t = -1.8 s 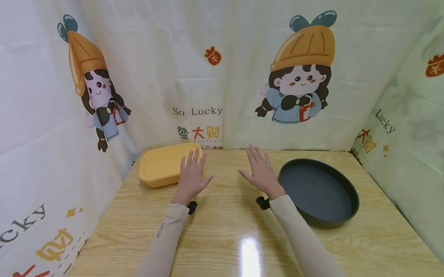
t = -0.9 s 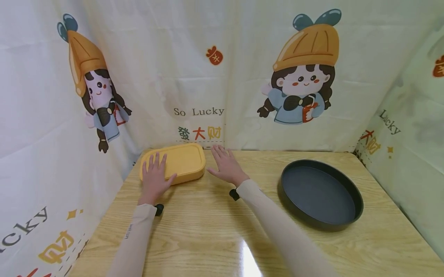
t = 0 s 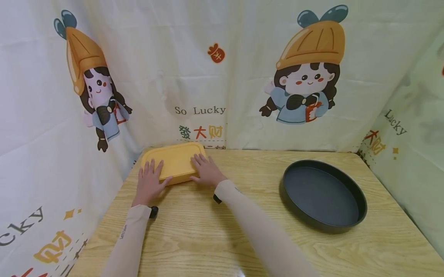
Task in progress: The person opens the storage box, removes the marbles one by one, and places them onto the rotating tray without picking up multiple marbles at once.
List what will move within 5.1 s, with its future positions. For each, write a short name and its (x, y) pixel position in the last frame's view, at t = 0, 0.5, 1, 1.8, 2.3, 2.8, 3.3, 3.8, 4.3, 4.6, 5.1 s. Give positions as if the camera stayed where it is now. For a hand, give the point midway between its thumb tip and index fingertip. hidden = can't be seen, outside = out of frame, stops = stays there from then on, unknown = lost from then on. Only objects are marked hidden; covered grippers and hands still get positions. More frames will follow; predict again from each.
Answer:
yellow storage box: (174, 168) (174, 168) (182, 169) (198, 172) (199, 172) (203, 174) (214, 176) (219, 179) (222, 180) (226, 182) (225, 184)
yellow box lid: (174, 161) (174, 160) (182, 161) (198, 165) (199, 165) (203, 167) (214, 169) (219, 173) (222, 174) (226, 176) (225, 178)
right hand: (189, 169) (188, 169) (196, 170) (213, 174) (203, 175) (208, 177) (221, 180) (226, 182) (235, 182) (239, 180) (242, 177)

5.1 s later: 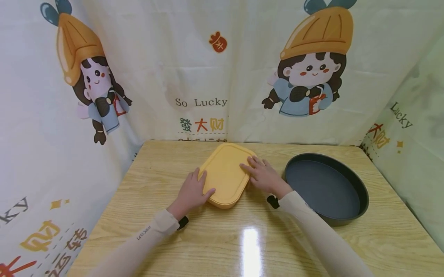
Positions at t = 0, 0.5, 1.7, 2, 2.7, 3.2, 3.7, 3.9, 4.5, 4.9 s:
yellow storage box: (227, 178) (231, 179) (236, 176) stops
yellow box lid: (227, 172) (231, 174) (236, 170) (236, 171) (236, 171) (236, 171) (236, 171) (237, 171) (237, 170) (236, 166)
left hand: (209, 182) (216, 187) (238, 200) (237, 202) (237, 201) (237, 200) (239, 200) (240, 201) (241, 200) (241, 193)
right hand: (244, 171) (235, 179) (245, 174) (245, 174) unknown

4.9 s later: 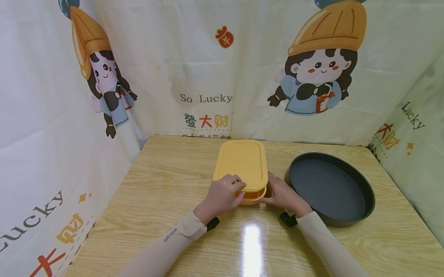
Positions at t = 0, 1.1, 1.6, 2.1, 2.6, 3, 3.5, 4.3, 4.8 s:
yellow box lid: (241, 164) (221, 142) (194, 152) (182, 155) (179, 161) (183, 163) stops
left hand: (244, 191) (210, 164) (176, 160) (162, 169) (161, 177) (168, 182) (167, 185) (158, 192) (179, 172)

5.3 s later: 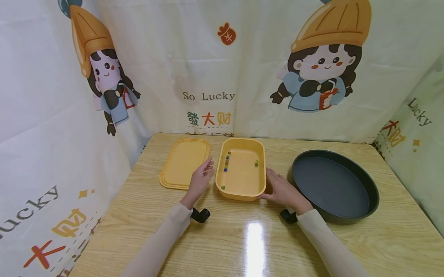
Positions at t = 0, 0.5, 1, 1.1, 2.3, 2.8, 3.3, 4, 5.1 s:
left hand: (212, 164) (220, 159) (221, 158) (221, 158) (220, 164) (220, 165) unknown

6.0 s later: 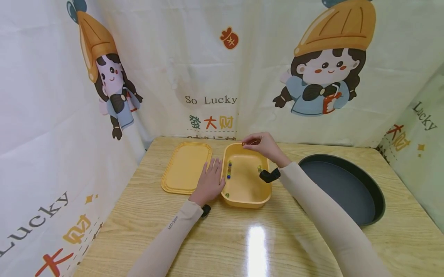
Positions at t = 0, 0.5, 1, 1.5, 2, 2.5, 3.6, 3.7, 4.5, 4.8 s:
dark glass marble: (243, 145) (274, 146) (306, 153) (322, 168) (323, 176) (325, 178) stops
right hand: (243, 145) (274, 146) (308, 154) (323, 170) (327, 178) (328, 181) (324, 163) (319, 160) (271, 149) (253, 148)

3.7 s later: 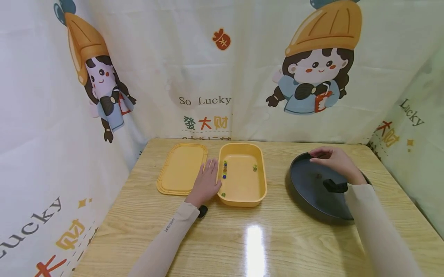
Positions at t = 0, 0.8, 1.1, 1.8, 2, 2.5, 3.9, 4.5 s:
yellow-green glass marble: (225, 162) (225, 162) (225, 162) (225, 162) (225, 162) (225, 162) (226, 160) (227, 152)
right hand: (312, 158) (265, 147) (247, 148) (229, 153) (227, 155) (225, 160) (225, 161) (227, 154)

